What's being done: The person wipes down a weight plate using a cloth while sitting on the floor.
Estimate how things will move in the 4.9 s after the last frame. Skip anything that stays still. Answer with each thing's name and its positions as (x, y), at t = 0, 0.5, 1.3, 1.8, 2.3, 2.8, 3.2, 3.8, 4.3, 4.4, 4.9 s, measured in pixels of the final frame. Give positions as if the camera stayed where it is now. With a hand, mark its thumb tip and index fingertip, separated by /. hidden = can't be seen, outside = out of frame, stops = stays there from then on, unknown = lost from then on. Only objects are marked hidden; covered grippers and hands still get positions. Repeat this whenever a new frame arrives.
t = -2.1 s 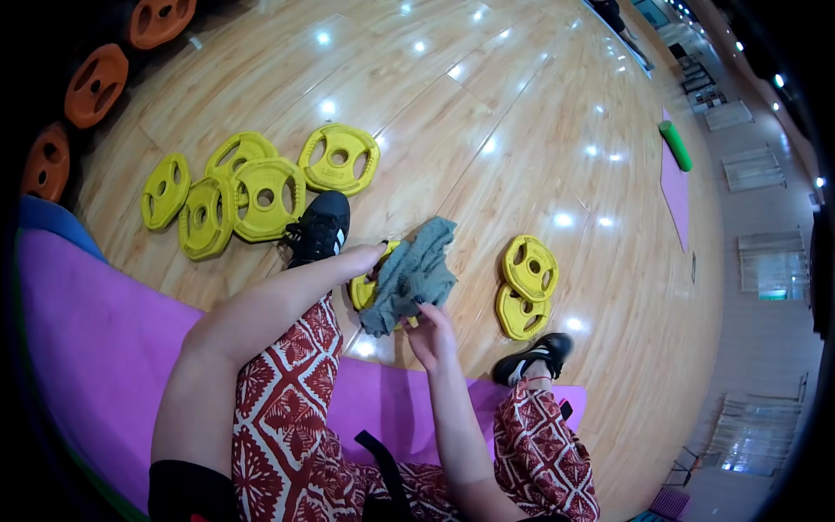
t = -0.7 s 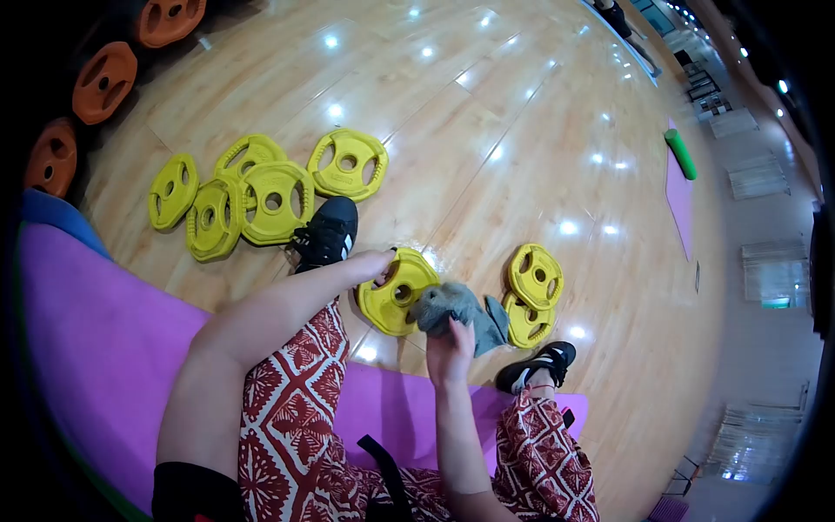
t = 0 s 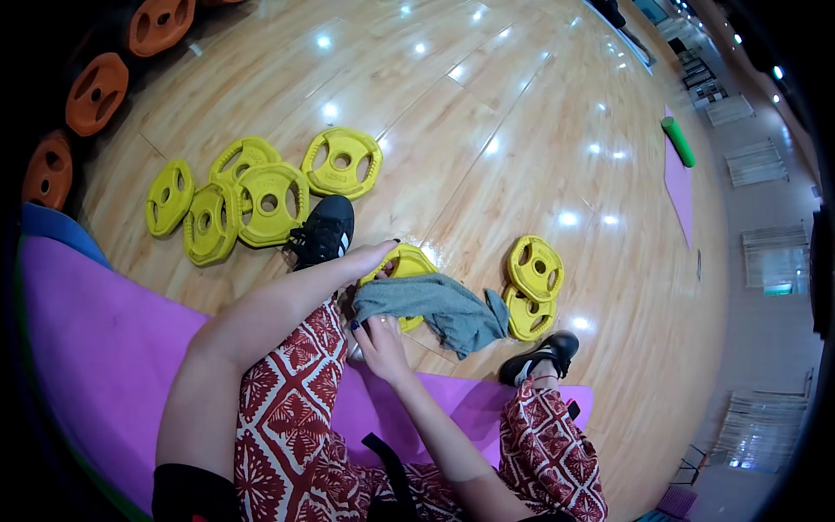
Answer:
grey-green cloth: (437, 311) (440, 308) (437, 305) (436, 303) (458, 302) (461, 307) (464, 305) (467, 310) (466, 311) (464, 311) (458, 309)
right hand: (359, 329)/(363, 319) (379, 312)/(387, 306) (373, 305)/(386, 296) (369, 307)/(384, 297) (418, 304)/(431, 291) (377, 339)/(380, 316) (424, 309)/(429, 289) (411, 303)/(411, 291) (423, 299)/(431, 290) (417, 318)/(422, 310) (415, 330)/(420, 312)

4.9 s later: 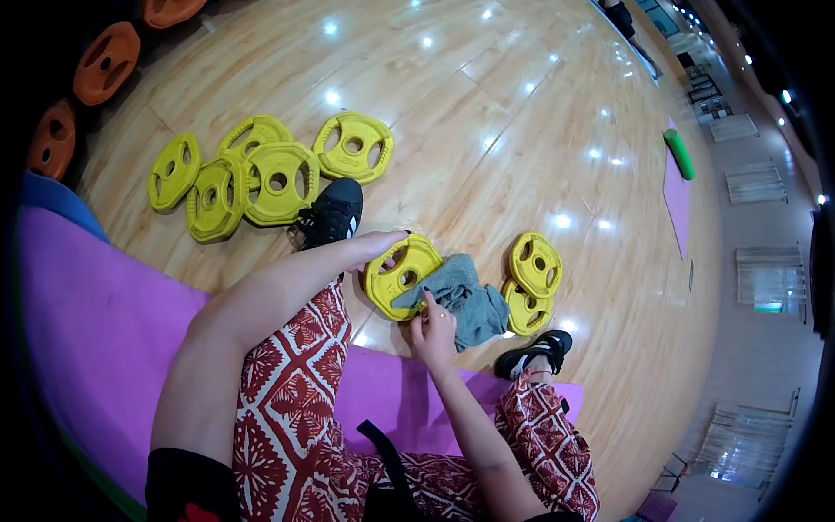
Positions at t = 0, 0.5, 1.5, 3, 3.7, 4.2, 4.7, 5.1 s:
right hand: (418, 318)/(424, 300) (410, 312)/(416, 292) (384, 300)/(405, 277) (410, 309)/(418, 281) (419, 302)/(435, 275) (413, 309)/(414, 283) (418, 305)/(414, 280) (401, 298)/(407, 283)

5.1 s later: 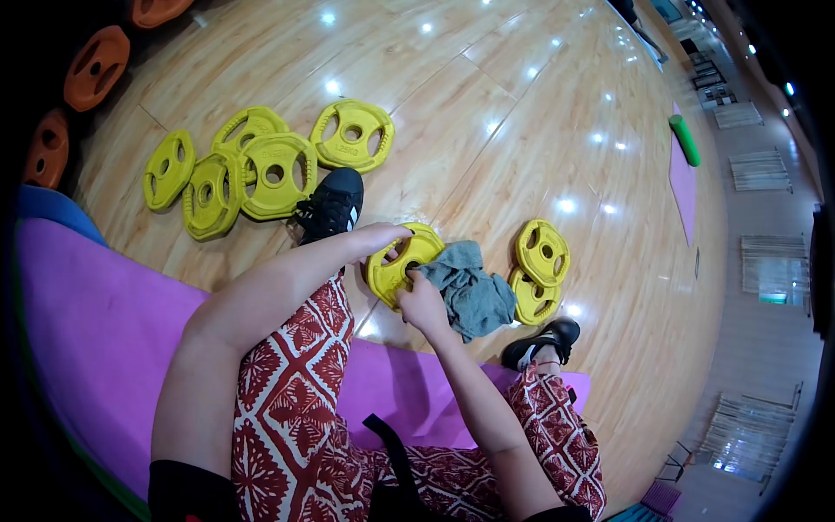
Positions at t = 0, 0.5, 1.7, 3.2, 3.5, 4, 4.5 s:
right hand: (405, 290)/(410, 274) (432, 260)/(421, 257) (428, 290)/(425, 282) (422, 296)/(408, 274) (433, 275)/(425, 270) (434, 276)/(423, 268) (418, 294)/(414, 277)

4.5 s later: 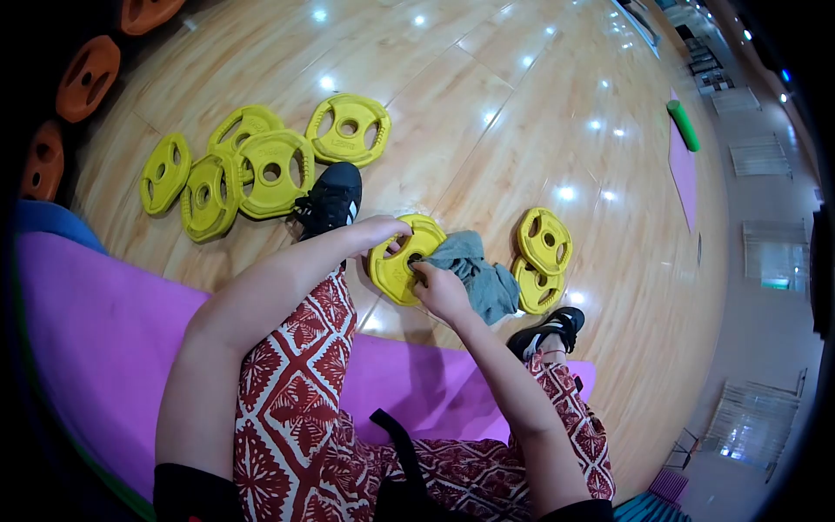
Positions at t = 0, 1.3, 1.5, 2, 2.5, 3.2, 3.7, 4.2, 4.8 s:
yellow weight plate: (410, 260) (414, 259) (414, 260) (413, 259) (418, 260) (441, 275) (423, 269) stops
grey-green cloth: (475, 275) (494, 276) (499, 272) (498, 274) (512, 279) stops
left hand: (409, 234)/(410, 241) (404, 232)/(402, 242) (405, 232)/(404, 240) (403, 232)/(403, 241) (401, 237)/(403, 241) (426, 256)/(423, 264) (406, 247)/(404, 255) stops
right hand: (420, 287)/(416, 269) (460, 289)/(457, 266) (471, 277)/(473, 263) (463, 276)/(467, 268) (488, 269)/(488, 256) (454, 290)/(455, 286) (468, 285)/(455, 275) (458, 301)/(456, 295) (465, 280)/(459, 271)

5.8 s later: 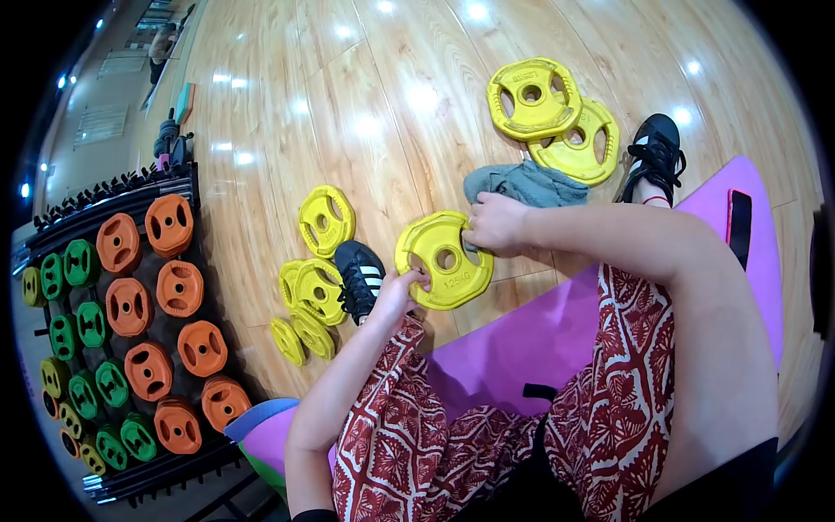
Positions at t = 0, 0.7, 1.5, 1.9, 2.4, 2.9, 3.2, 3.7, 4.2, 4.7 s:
grey-green cloth: (526, 188) (527, 199) (528, 208) (529, 209) (530, 209) (530, 202) stops
left hand: (420, 274)/(422, 269) (422, 273)/(423, 267) (414, 264)/(421, 266) (410, 264)/(421, 268) (405, 265)/(423, 273) stops
right hand: (489, 245)/(482, 235) (457, 238)/(472, 238) (494, 283)/(484, 264) (477, 303)/(455, 283) (464, 294)/(458, 285) (473, 267)/(453, 260) (485, 281)/(471, 279) (480, 282)/(468, 285) (497, 261)/(491, 261) (478, 279)/(486, 275)

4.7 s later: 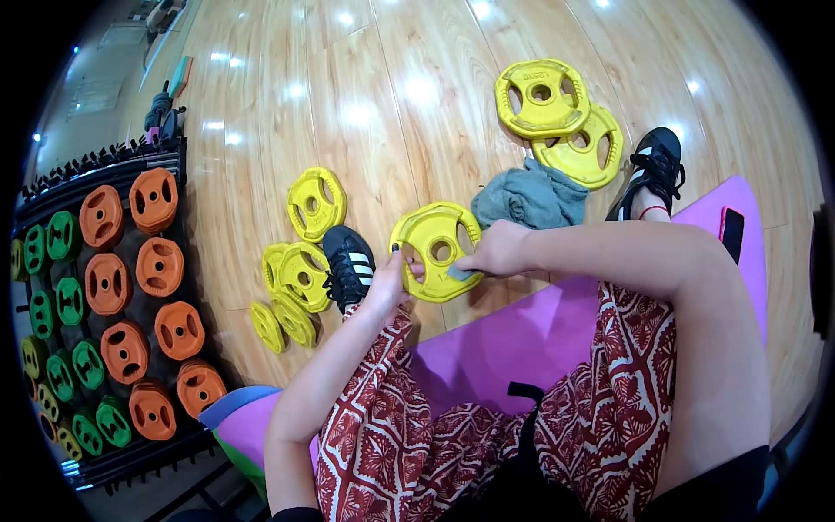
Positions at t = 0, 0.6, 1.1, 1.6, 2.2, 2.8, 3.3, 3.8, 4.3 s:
left hand: (395, 249)/(414, 258) (396, 250)/(414, 262) (396, 250)/(415, 259) (397, 249)/(415, 261) (400, 248)/(414, 260) (427, 270)/(415, 252) (422, 268)/(414, 250) (414, 262)/(416, 244) (421, 264)/(404, 226)
right hand: (472, 274)/(480, 270) (472, 273)/(462, 264) (477, 261)/(468, 253) (463, 298)/(456, 293) (460, 217)/(460, 208) (469, 193)/(466, 183) (451, 188)/(451, 181) (434, 225)/(432, 214) (464, 260)/(460, 249)

